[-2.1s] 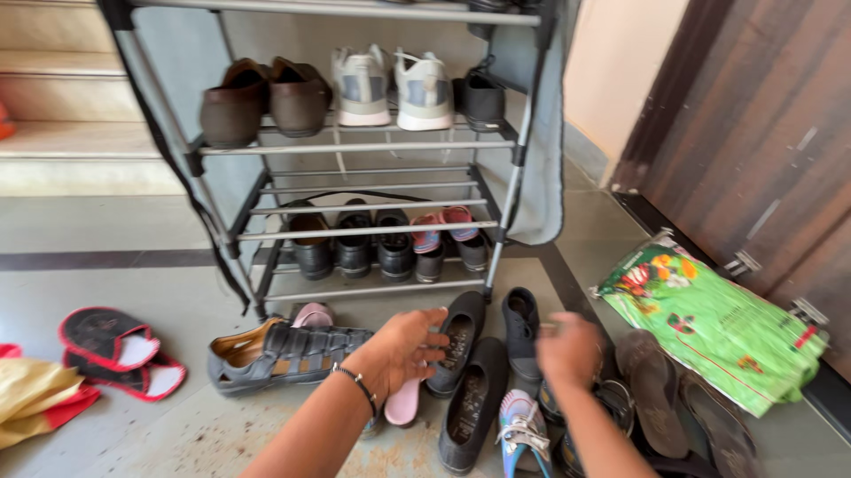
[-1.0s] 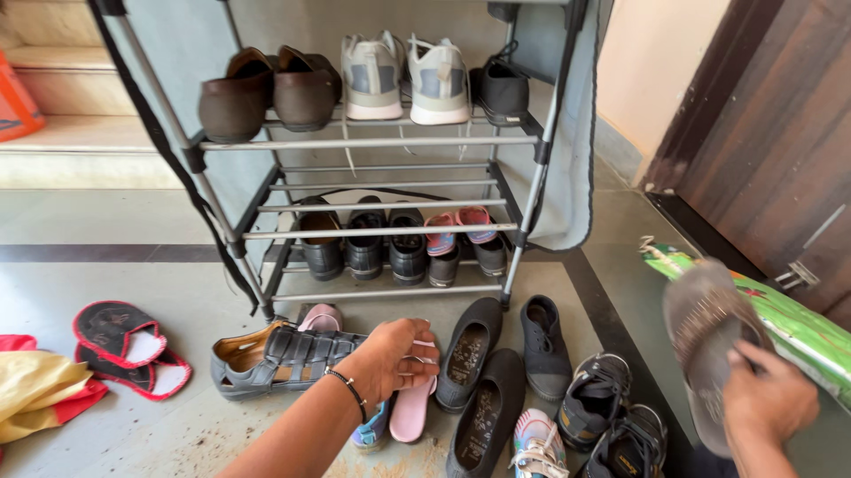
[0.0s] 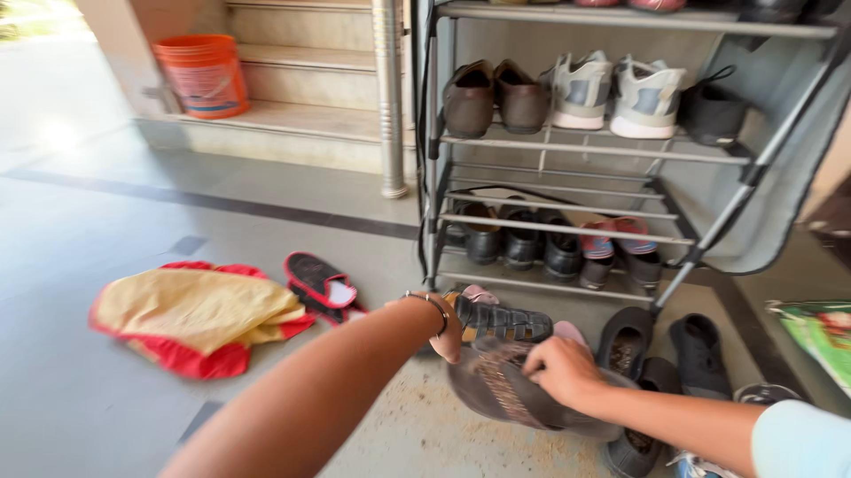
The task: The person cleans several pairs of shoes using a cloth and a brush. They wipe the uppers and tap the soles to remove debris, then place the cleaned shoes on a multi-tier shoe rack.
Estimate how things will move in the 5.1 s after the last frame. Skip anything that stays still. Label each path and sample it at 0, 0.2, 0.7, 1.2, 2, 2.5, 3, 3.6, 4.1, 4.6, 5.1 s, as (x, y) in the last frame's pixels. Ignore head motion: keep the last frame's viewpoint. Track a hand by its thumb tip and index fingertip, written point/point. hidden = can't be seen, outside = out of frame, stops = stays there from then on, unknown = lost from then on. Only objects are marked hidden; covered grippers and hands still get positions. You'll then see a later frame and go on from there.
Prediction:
brown flip-flop with studded strap: (525, 394) (534, 371) (455, 332) (459, 348) (343, 248) (377, 390) (387, 354) (311, 286) (355, 382) (298, 366) (292, 343)
brown flip-flop with studded strap: (558, 398) (527, 342) (500, 356) (505, 366) (485, 226) (455, 405) (456, 370) (468, 304) (465, 419) (454, 236) (427, 255)
black leather sandal with tan insole: (492, 323) (430, 321) (404, 303) (315, 313) stops
left hand: (457, 356)/(443, 336) (443, 350)/(453, 329) (438, 343)/(450, 306) (485, 414)/(444, 375) (393, 326)/(345, 285) (392, 443)/(363, 401) (411, 424)/(401, 373) (391, 367)/(376, 326) (364, 420)/(378, 399) (313, 392)/(302, 385) (343, 359)/(323, 341)
right hand: (535, 380)/(529, 373) (550, 355)/(549, 350) (488, 340)/(489, 335) (486, 409)/(554, 386) (490, 335)/(559, 313) (456, 447)/(476, 420) (469, 416)/(489, 386) (476, 391)/(500, 361) (498, 438)/(477, 433) (481, 321)/(518, 299) (476, 350)/(485, 318)

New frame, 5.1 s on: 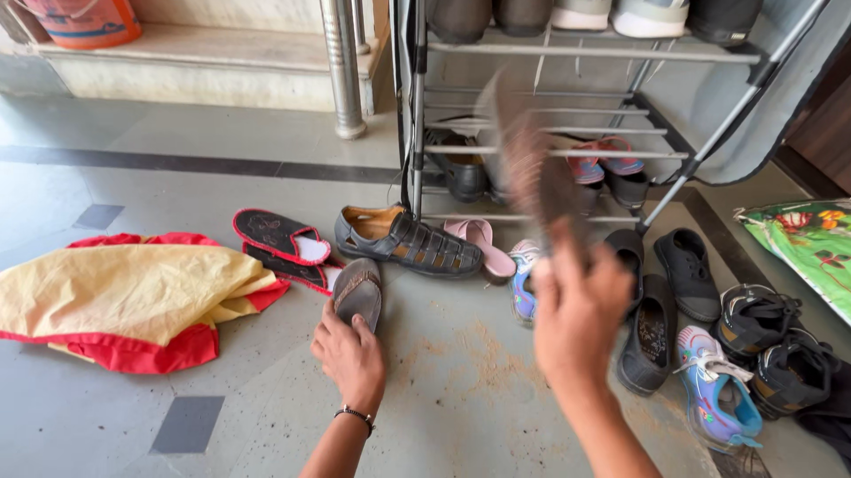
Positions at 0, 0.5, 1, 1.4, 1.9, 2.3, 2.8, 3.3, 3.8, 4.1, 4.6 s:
brown flip-flop with studded strap: (355, 303) (355, 306) (350, 327) stops
brown flip-flop with studded strap: (535, 166) (482, 196) (450, 296) (440, 338) (535, 141) (455, 319) (439, 328) (468, 321) (448, 338) (438, 328) (523, 174)
left hand: (358, 322)/(328, 306) (352, 313)/(325, 298) (371, 280)/(350, 269) (363, 255)/(344, 246) (329, 251)/(318, 243) (333, 263)/(325, 255) (343, 260)/(325, 251) (425, 289)/(420, 292) (449, 377)/(459, 369) (418, 335)/(412, 321) (343, 275)/(331, 267)
right hand: (544, 287)/(555, 249) (524, 293)/(524, 248) (476, 328)/(467, 300) (460, 379)/(458, 348) (530, 223)/(555, 187) (474, 362)/(475, 334) (462, 369)/(457, 341) (506, 337)/(469, 343) (507, 295)/(503, 284) (450, 380)/(492, 311) (479, 273)/(562, 245)

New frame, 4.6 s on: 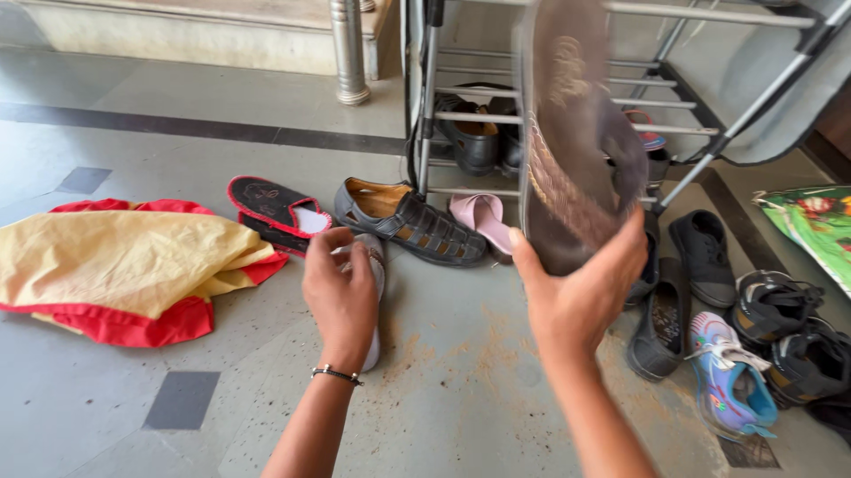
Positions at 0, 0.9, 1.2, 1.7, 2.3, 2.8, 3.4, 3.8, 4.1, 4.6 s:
brown flip-flop with studded strap: (574, 139) (513, 183) (467, 318) (485, 261) (449, 265) (442, 307) (456, 329) (517, 358) (531, 340) (555, 350)
left hand: (360, 245)/(347, 236) (337, 256)/(321, 249) (345, 266)/(324, 255) (344, 260)/(318, 252) (348, 264)/(320, 250) (357, 269)/(334, 249) (344, 268)/(319, 258) (344, 276)/(324, 267) (380, 290)/(345, 283) (383, 357)/(374, 326)
right hand: (514, 251)/(613, 223) (478, 296)/(567, 251) (458, 378)/(484, 332) (488, 264)/(502, 251) (487, 282)/(466, 265) (482, 310)/(454, 289) (488, 329)/(466, 305) (536, 355)/(524, 328) (541, 358)/(546, 320) (484, 343)/(482, 309)

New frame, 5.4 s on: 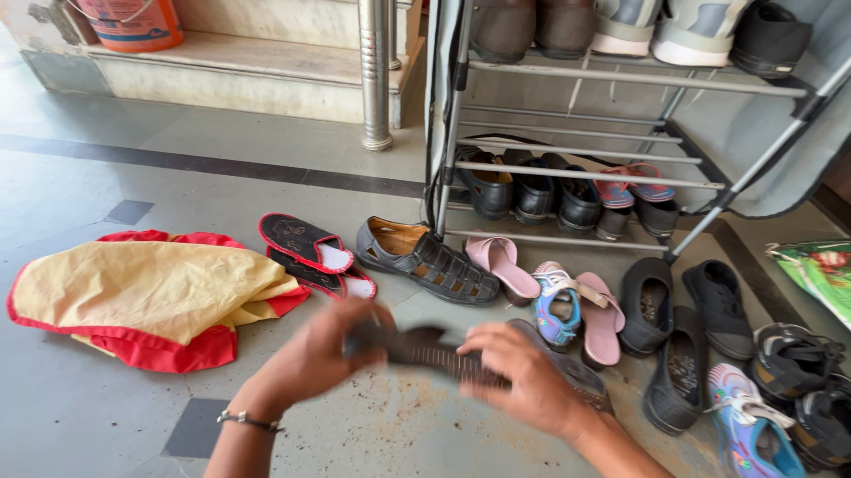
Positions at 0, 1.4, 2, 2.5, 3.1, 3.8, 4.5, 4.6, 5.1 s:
brown flip-flop with studded strap: (425, 353) (434, 289) (445, 302) (424, 340) (419, 353) (438, 319) (467, 253) (517, 187) (490, 329)
left hand: (386, 345)/(383, 303) (299, 306)/(267, 295) (329, 318)/(303, 306) (357, 321)/(331, 309) (355, 331)/(329, 318) (365, 278)/(356, 275) (344, 296)/(345, 299) (338, 295)/(340, 296) (336, 297)/(340, 300)
right hand: (457, 393)/(466, 362) (444, 305)/(449, 295) (441, 298)/(459, 307) (430, 370)/(438, 366) (441, 365)/(436, 365) (466, 335)/(454, 328) (512, 282)/(500, 258) (551, 266)/(550, 219) (515, 326)/(502, 320)

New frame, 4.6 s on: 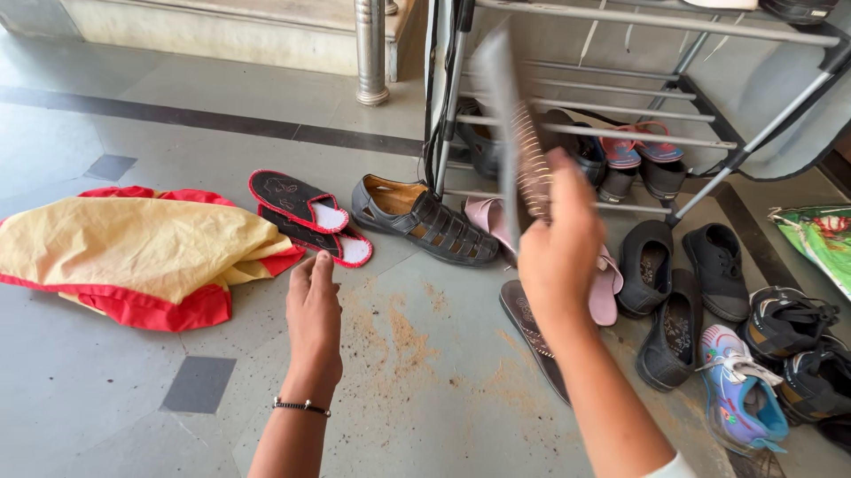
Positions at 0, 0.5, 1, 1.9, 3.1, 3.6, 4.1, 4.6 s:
brown flip-flop with studded strap: (519, 146) (481, 296) (447, 301) (485, 164) (444, 171) (439, 265) (424, 294) (432, 272)
left hand: (324, 260)/(326, 262) (322, 262)/(326, 266) (349, 270)/(352, 275) (318, 269)/(324, 275) (316, 273)/(323, 279) (315, 274)/(322, 278) (330, 272)/(339, 277) (325, 272)/(332, 275)
right hand: (550, 231)/(552, 181) (507, 294)/(494, 288) (448, 326)/(446, 309) (505, 221)/(515, 197) (494, 229)/(472, 182) (474, 275)/(453, 248) (444, 320)/(426, 295) (451, 318)/(442, 282)

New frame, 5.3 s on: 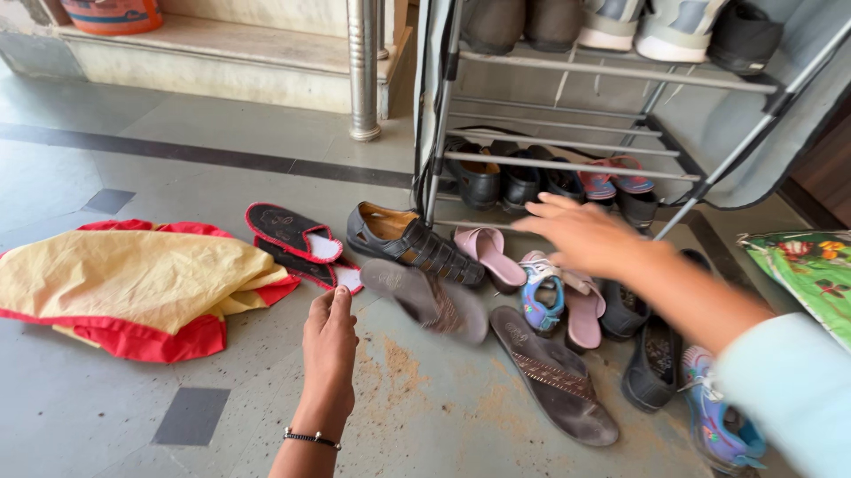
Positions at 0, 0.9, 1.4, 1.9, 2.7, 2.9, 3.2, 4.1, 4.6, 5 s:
brown flip-flop with studded strap: (553, 376) (553, 376) (569, 360) (530, 328) (578, 358) (631, 338) (581, 294) (681, 289) (655, 266) (607, 248)
dark cleaning cloth: (823, 443) (823, 443) outside (569, 330) (594, 360) (623, 306) (559, 325) (650, 325) (633, 302) (621, 335)
left hand: (345, 292)/(347, 295) (697, 297)/(643, 274) (636, 383)/(604, 362) (584, 299)/(574, 317) (643, 292)/(612, 323) (664, 375)/(648, 360) (637, 318)/(645, 305) (806, 204)/(717, 209) (741, 143)/(711, 183) (632, 133)/(641, 162)
right hand: (556, 268)/(514, 225) outside outside (638, 299)/(631, 288) (675, 315)/(674, 295) (667, 294)/(661, 278) (615, 364)/(620, 331) (740, 277)/(683, 250) (683, 309)/(651, 273) (644, 340)/(650, 295)

